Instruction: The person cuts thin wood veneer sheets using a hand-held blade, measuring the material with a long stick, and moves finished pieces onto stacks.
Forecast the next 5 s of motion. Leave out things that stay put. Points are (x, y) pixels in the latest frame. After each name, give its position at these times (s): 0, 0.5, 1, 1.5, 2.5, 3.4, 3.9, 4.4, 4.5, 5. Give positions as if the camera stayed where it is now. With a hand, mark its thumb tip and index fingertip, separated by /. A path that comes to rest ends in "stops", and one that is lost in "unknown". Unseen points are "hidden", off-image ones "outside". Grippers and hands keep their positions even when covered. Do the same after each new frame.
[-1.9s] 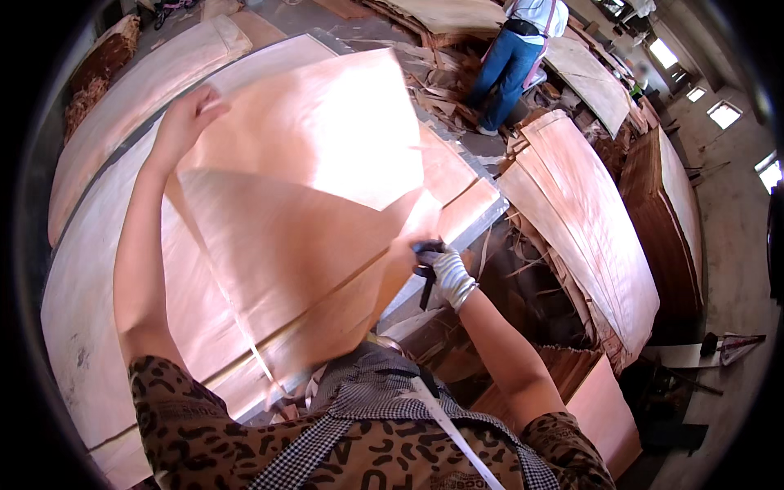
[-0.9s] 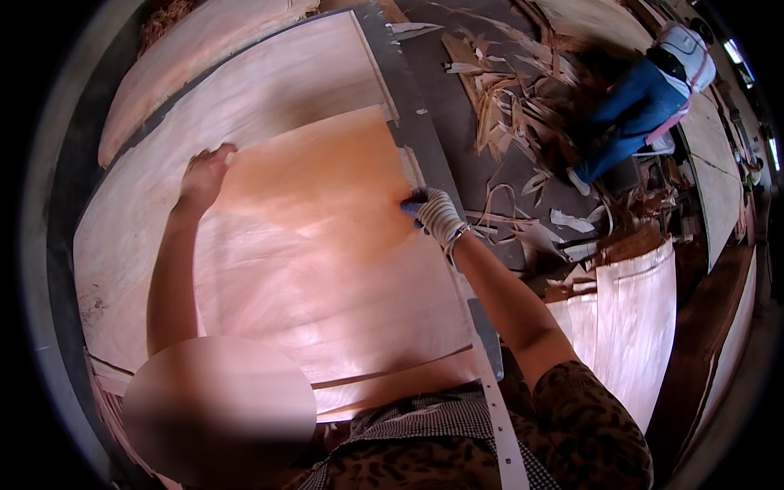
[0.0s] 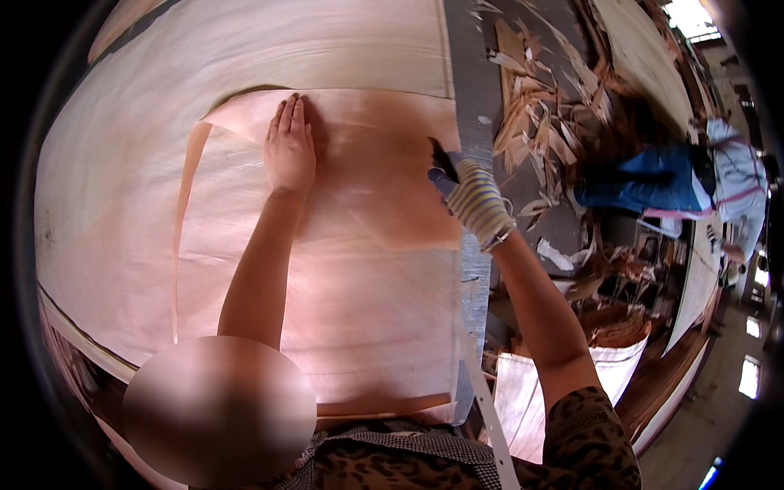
black hand-held blade: (446, 167) (380, 197) (415, 133) (554, 174) (401, 393) (398, 148) (467, 185) (473, 250) (466, 247) (465, 242)
narrow hooked veneer strip: (196, 141) (196, 141) (196, 141) (196, 141) (87, 276) (100, 258) stops
white perforated tape strip: (484, 398) (484, 398) (484, 398) (484, 398) (421, 326) (405, 232) (447, 140) (450, 147) (441, 144) (436, 159)
left hand: (314, 126)/(309, 100) (318, 123)/(301, 99) (332, 125)/(292, 93) (332, 128)/(307, 97) (158, 214)/(151, 186) (328, 171)/(343, 149) (427, 133)/(441, 116) (438, 200)/(449, 186) (435, 230)/(450, 217) (435, 248)/(453, 230)
right hand: (428, 174)/(431, 166) (395, 203)/(398, 201) (420, 139)/(420, 131) (536, 151)/(538, 142) (472, 463)/(456, 441) (389, 148)/(395, 142) (444, 155)/(449, 158) (450, 222)/(455, 222) (448, 223)/(455, 220) (455, 256)/(464, 251)

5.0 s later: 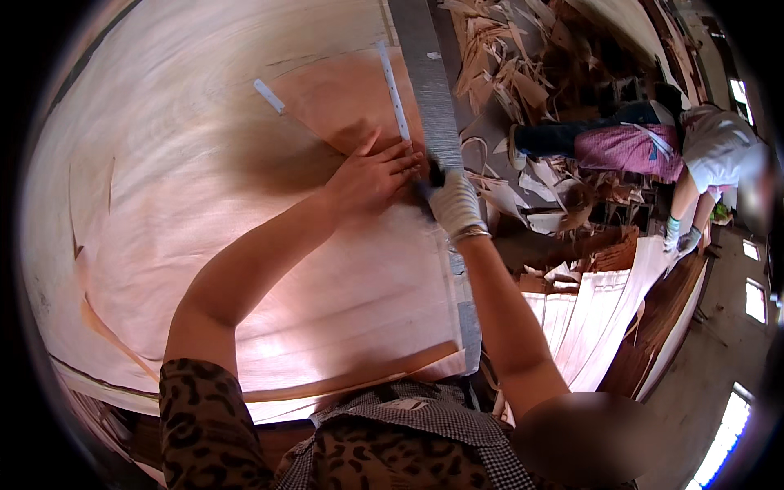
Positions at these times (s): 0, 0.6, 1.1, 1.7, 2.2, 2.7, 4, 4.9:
black hand-held blade: (436, 179) (439, 232) (439, 215) (149, 316) (73, 353) (100, 423) hidden (62, 373)
narrow hooked veneer strip: (85, 294) (85, 294) (85, 294) (85, 294) (71, 362) (109, 454) hidden hidden
left hand: (403, 187)/(418, 166) (303, 121)/(287, 96) (252, 433)/(240, 428) (237, 456)/(231, 449) (195, 452)/(195, 448) (201, 438)/(204, 439) (84, 403)/(84, 398) (83, 415)/(83, 414)
right hand: (428, 196)/(436, 189) (430, 231)/(434, 212) (425, 210)/(429, 204) (154, 329)/(151, 315) (80, 361)/(77, 356) (103, 427)/(103, 425) (65, 389)/(66, 387) (59, 372)/(62, 372)

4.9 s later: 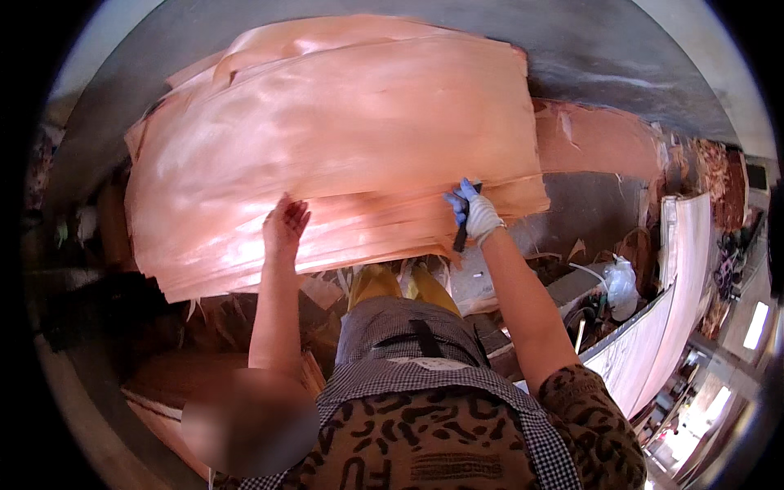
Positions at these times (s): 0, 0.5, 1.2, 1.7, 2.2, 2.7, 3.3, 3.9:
black hand-held blade: (467, 217) (486, 205) (621, 401) outside (542, 488) (544, 474) (526, 468) (524, 472)
large veneer sheet: (343, 135) (378, 136) (611, 314) (583, 464) (593, 419) (588, 394) (582, 393) (576, 376)
left hand: (284, 196)/(291, 202) (206, 241)/(220, 224) (339, 113)/(349, 95) (644, 382)/(643, 371) (582, 400)/(578, 403) (568, 402)/(565, 401) (563, 400)/(559, 401) (564, 414)/(555, 417)
right hand: (464, 179)/(455, 191) (488, 170)/(487, 181) (641, 392)/(637, 389) (539, 489)/(537, 489) outside/(553, 489) (554, 475)/(554, 473) (536, 465)/(532, 468) (535, 473)/(533, 471)

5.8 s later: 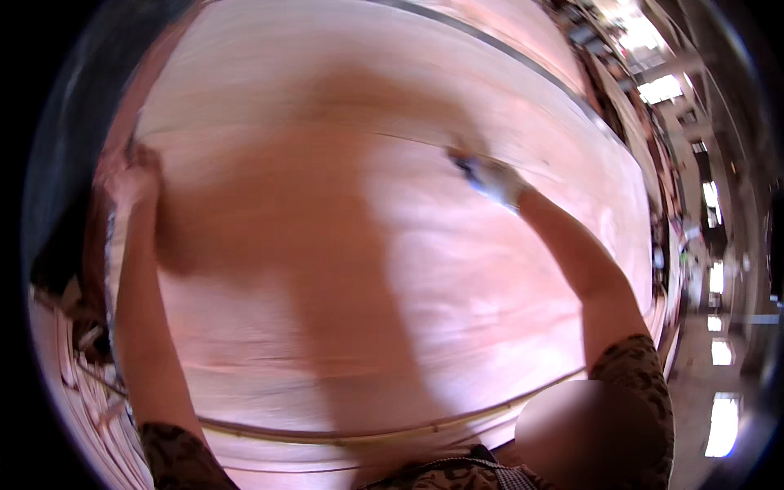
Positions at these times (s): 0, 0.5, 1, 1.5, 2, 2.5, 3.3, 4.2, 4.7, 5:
black hand-held blade: (466, 164) (489, 172) (591, 273) (493, 303) (139, 317) (493, 318) (582, 255) (595, 224) (609, 360) (689, 331)
large veneer sheet: (349, 251) (489, 249) stops
long forked veneer offcut: hidden hidden hidden hidden hidden hidden (575, 277) (559, 239) (578, 322) (570, 328)
left hand: (156, 153)/(141, 141) (407, 173)/(399, 146) (399, 166)/(389, 137) (156, 293)/(154, 270) (135, 322)/(135, 293) (128, 312)/(126, 290) (462, 295)/(466, 267) (467, 293)/(469, 269) (459, 264)/(451, 242) (457, 329)/(443, 313)
right hand: (457, 152)/(438, 148) (493, 183)/(484, 176) (583, 277)/(585, 275) (490, 308)/(486, 295) (142, 327)/(148, 315) (468, 315)/(463, 298) (588, 256)/(587, 252) (595, 230)/(592, 222) (608, 361)/(608, 354) (694, 322)/(693, 312)

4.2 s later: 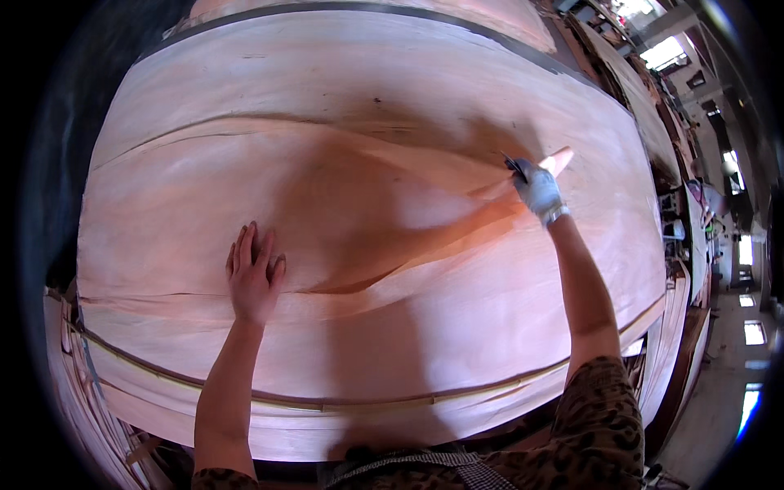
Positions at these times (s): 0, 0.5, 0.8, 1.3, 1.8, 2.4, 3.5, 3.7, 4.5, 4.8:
black hand-held blade: (517, 169) (573, 370) (697, 332) hidden (656, 334) (516, 224) (473, 193) (344, 131) (417, 272) (431, 291)
long forked veneer offcut: (490, 202) (532, 314) (521, 321) (506, 341) (506, 341) (506, 341) (506, 341) (506, 341) (506, 341) (476, 342)
white perforated tape strip: hidden hidden hidden hidden (633, 334) (478, 246) (447, 170) (319, 130) (331, 126) (331, 126)
left hand: (277, 262)/(270, 235) (282, 232)/(277, 211) (252, 297)/(246, 281) unknown
right hand: (518, 178)/(512, 167) (572, 372)/(571, 361) (704, 317)/(704, 298) unknown

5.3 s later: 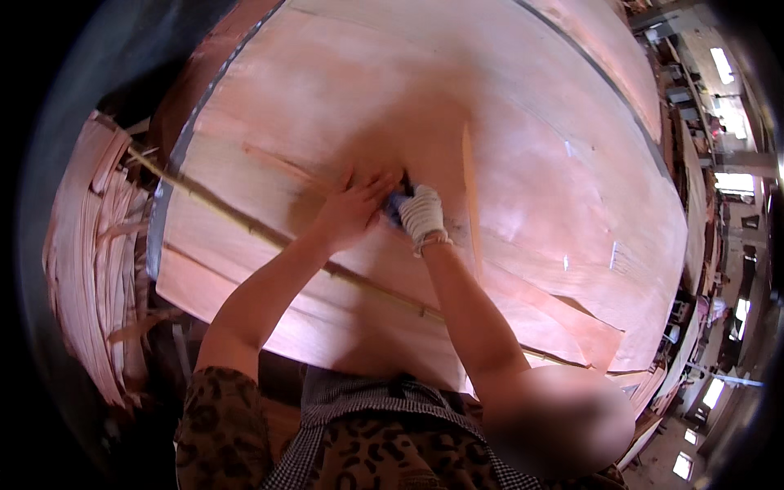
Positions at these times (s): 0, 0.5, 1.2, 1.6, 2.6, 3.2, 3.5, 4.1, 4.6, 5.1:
black hand-held blade: (408, 190) (453, 92) (608, 373) (723, 373) (445, 362) (256, 247) (237, 190) (288, 185) (315, 56) (305, 13)
white perforated tape strip: (723, 377) (723, 377) (723, 377) (725, 355) (430, 335) (248, 220) (243, 170) (291, 182) (300, 73) (315, 13)
left hand: (379, 212)/(391, 186) (404, 87)/(410, 66) (387, 126)/(393, 104) (565, 254)/(581, 235) (391, 345)/(403, 300) (213, 168)/(212, 132) (224, 151)/(236, 122) (234, 150)/(247, 145) (283, 36)/(298, 28) (296, 34)/(315, 16)
right hand: (398, 193)/(404, 198) (437, 74)/(438, 84) (630, 357)/(623, 352) (740, 369)/(740, 361) (451, 333)/(440, 305) (230, 221)/(238, 220) (232, 160)/(235, 167) (278, 175)/(287, 177) (311, 49)/(310, 55) outside/(327, 0)

